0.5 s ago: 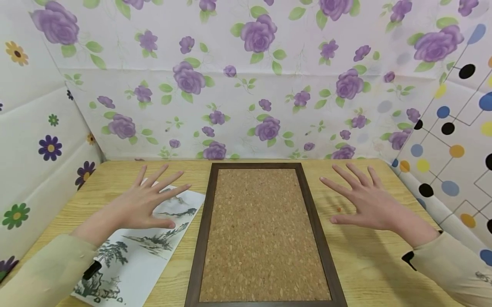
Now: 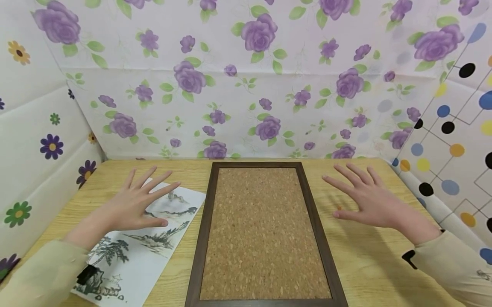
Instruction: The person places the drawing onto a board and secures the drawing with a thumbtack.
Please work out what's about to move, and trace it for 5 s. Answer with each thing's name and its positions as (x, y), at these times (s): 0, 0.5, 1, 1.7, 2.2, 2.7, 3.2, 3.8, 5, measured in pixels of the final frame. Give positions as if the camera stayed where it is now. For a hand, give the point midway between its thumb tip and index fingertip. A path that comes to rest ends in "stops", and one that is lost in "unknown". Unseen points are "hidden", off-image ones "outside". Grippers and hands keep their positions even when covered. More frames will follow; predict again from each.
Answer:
left hand: (174, 201) (164, 200) (151, 199) (140, 201) (135, 203) (134, 207) (131, 209) (126, 210) (119, 211)
right hand: (324, 194) (323, 194) (324, 193) (325, 196) (327, 201) (329, 204) (330, 205) stops

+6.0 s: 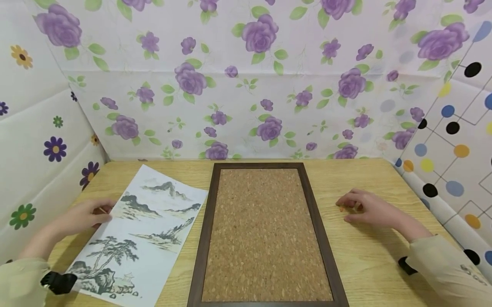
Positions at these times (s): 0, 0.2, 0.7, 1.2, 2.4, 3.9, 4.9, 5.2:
landscape drawing on white paper: (140, 230) (140, 228) (137, 222) (148, 199) (200, 173) (256, 213) (261, 222) (261, 222)
left hand: (118, 211) (119, 208) (111, 198) (115, 183) (161, 169) (216, 198) (220, 203) (220, 206)

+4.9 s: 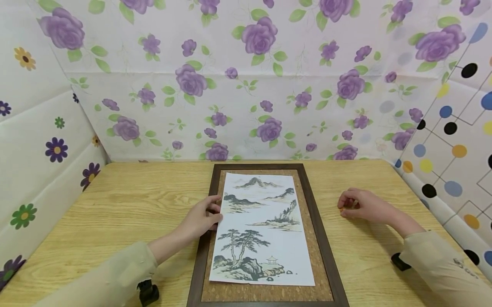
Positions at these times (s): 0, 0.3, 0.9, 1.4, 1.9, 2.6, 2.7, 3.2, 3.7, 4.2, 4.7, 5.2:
small orange thumbtack: (341, 210) (341, 210) (341, 210) (341, 210) (340, 210) (336, 205) (333, 201) (311, 185) (283, 175) (267, 171) (262, 172) (260, 176)
right hand: (334, 209) (335, 209) (334, 209) (335, 209) (335, 209) (331, 204) (329, 200) (307, 185) (280, 176) (264, 171) (260, 172) (258, 176)

